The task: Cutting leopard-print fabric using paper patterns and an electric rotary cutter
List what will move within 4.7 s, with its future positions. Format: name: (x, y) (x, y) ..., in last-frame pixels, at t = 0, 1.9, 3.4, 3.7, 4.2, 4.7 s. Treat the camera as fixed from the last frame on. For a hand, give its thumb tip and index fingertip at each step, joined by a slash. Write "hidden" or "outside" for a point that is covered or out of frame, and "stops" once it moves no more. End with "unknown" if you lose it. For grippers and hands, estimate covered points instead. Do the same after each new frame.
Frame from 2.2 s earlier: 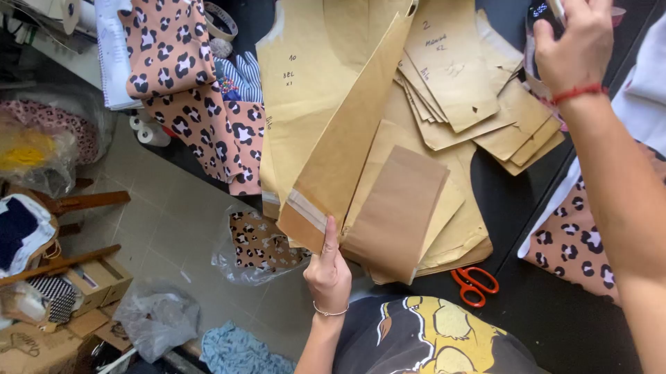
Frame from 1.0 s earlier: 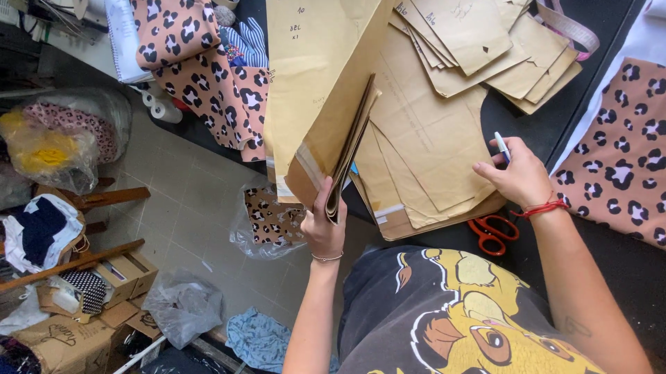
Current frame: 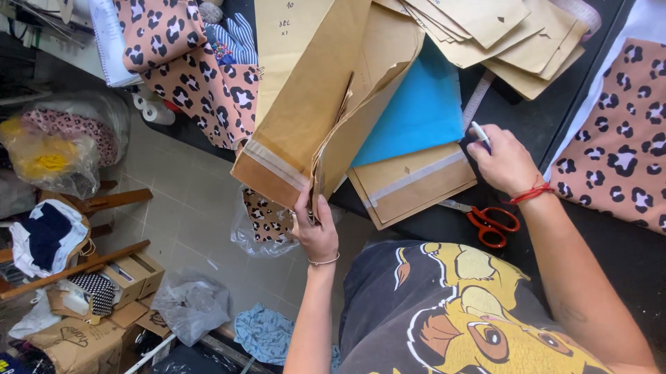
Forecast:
size 6 paper bodice pattern: hidden hidden (417, 59) (405, 98) (274, 18) outside
stack of large paper patterns: (338, 109) (593, 141) (457, 42) (471, 96) (427, 65) (427, 65)
blue and white pen: (481, 136) hidden (457, 140) (529, 128) (485, 163) outside
left hand: (318, 196)/(305, 184) (385, 192)/(424, 132) (421, 112)/(413, 103) (365, 113)/(352, 91) (240, 116)/(206, 97) (649, 192)/outside

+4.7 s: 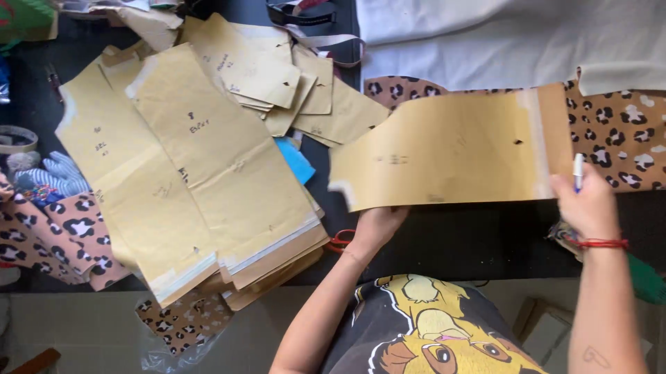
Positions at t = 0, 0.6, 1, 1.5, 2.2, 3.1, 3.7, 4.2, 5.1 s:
size 6 paper bodice pattern: (453, 151) (464, 160) (491, 141) (500, 144) (501, 162) (490, 157) (483, 158) (475, 161) (475, 161)
blue and white pen: (578, 175) (598, 188) (652, 159) outside (665, 153) (609, 167) (610, 223) (663, 248) outside
green electric rotary cutter: (635, 270) (635, 270) (635, 270) (635, 270) (635, 270) (635, 270) (584, 245) (639, 256) outside
long leopard-print fabric: (609, 135) (609, 135) (612, 131) (626, 133) (607, 148) (632, 126) (632, 126) (632, 126) (627, 136)
creased paper sleeve pattern: (349, 114) (319, 83) (336, 100) stops
left hand: (405, 205)/(409, 187) (353, 139)/(349, 126) (379, 167)/(372, 167) (382, 170)/(363, 157) (379, 192)/(360, 167) (383, 168)/(376, 161) (423, 161)/(425, 149) (478, 211)/(480, 149) (481, 210)/(482, 149)
right hand: (550, 178)/(557, 178) (577, 173)/(586, 179) (631, 160)/(622, 170) (647, 168)/(653, 172) (648, 162)/(664, 159) (575, 182)/(593, 177) (577, 237)/(597, 227) (620, 247)/(649, 248) (663, 179)/outside

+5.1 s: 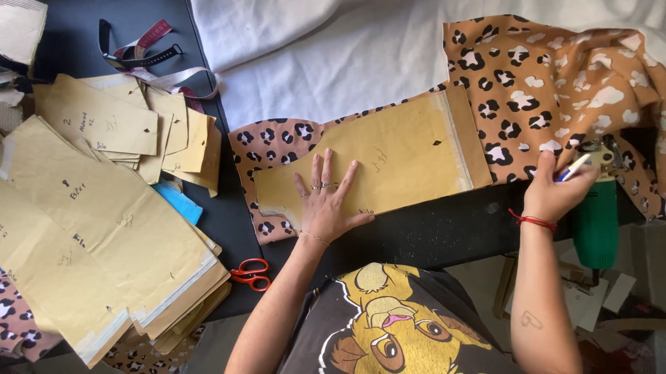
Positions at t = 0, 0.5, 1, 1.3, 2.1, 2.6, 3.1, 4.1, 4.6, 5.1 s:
blue and white pen: (571, 169) (489, 151) (494, 153) (488, 155) (390, 134) (355, 117) (478, 85) (269, 163) (338, 124) (285, 164)
long leopard-print fabric: (510, 114) (325, 198) stops
left hand: (375, 219)/(356, 162) (374, 222)/(355, 165) (367, 224)/(345, 178) (362, 226)/(342, 179) (349, 202)/(352, 162) (348, 208)/(347, 145) (339, 193)/(348, 143) (306, 207)/(272, 182) (316, 220)/(280, 176) (311, 221)/(281, 190)
right hand: (550, 154)/(565, 170) (462, 157)/(485, 153) (463, 159)/(479, 146) (460, 163)/(476, 150) (400, 111)/(371, 121) (330, 120)/(336, 118) (446, 89)/(451, 86) (253, 169)/(253, 163) (318, 135)/(321, 130) (269, 175)/(270, 170)

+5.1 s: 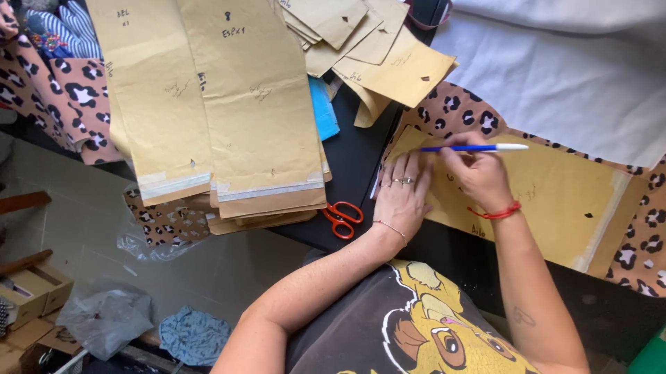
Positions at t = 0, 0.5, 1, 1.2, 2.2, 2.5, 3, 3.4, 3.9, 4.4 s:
stack of large paper patterns: (253, 85) (253, 85) (253, 85) (253, 85) (253, 85) (253, 85) (253, 85) (251, 84) (230, 85) (221, 71)
blue and white pen: (472, 149) (433, 132) (470, 169) (433, 193) (599, 193) (628, 173) outside (583, 229) (583, 241) (587, 255)
creased paper sleeve pattern: (404, 68) (404, 68) (404, 68) (404, 68) (404, 68) (404, 68) (404, 68) (404, 68) (404, 68) (395, 53)
left hand: (429, 209)/(429, 165) (429, 210)/(427, 170) (395, 163)/(397, 160) (393, 164)/(397, 162) (407, 170)/(414, 165) (411, 180)/(423, 166) (415, 183)/(426, 168) (354, 195)/(328, 167) (309, 175)/(317, 161) (360, 85)/(356, 72)
right hand: (447, 148)/(448, 143) (409, 142)/(410, 139) (439, 164)/(440, 162) (407, 188)/(407, 183) (564, 178)/(572, 170) (594, 160)/(597, 157) outside (579, 221)/(581, 218) (565, 222)/(569, 220) (561, 229)/(563, 224)

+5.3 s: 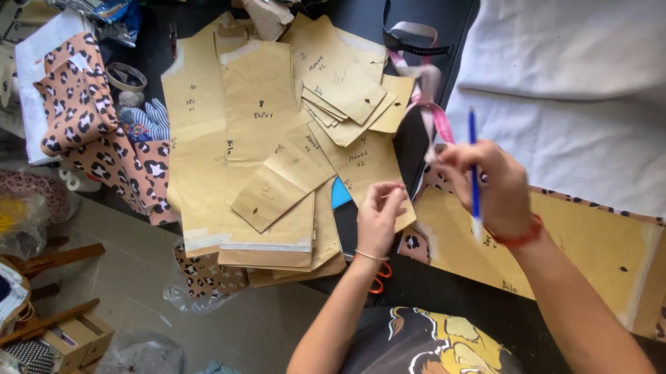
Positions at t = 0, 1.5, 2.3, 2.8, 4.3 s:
blue and white pen: (475, 177) outside outside outside outside
pink and white measuring tape: (431, 109) (306, 172) (448, 204) (442, 197) (444, 200)
black smartwatch: (406, 44) (428, 84) (441, 92) stops
flat paper sleeve pattern: (366, 166) (390, 188) stops
left hand: (399, 193)/(406, 188) (429, 136)/(417, 111) outside (649, 290)/outside (650, 290)/outside
right hand: (444, 165)/(456, 175) outside outside outside outside

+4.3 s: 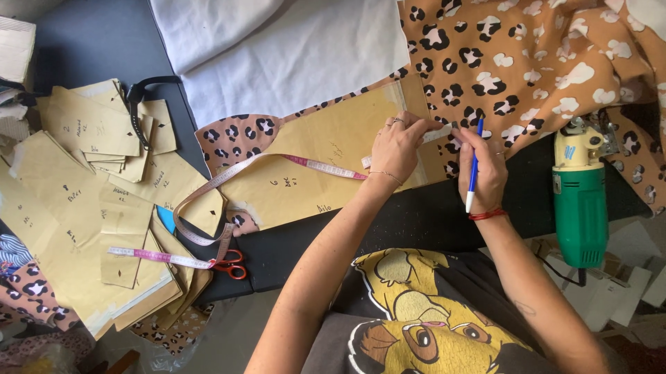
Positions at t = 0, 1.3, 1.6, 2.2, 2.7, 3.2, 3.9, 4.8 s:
left hand: (420, 139)/(438, 128) (417, 136)/(437, 131) (416, 134)/(438, 129) (418, 139)/(440, 134) (415, 139)/(442, 133) (414, 140)/(443, 133) (416, 142)/(444, 135) (425, 191)/(439, 143)
right hand: (467, 142)/(461, 130) (464, 140)/(457, 131) (461, 141)/(456, 131) (468, 146)/(470, 138) (463, 144)/(464, 141) (464, 144)/(464, 142) (471, 146)/(466, 145) (453, 167)/(468, 161)

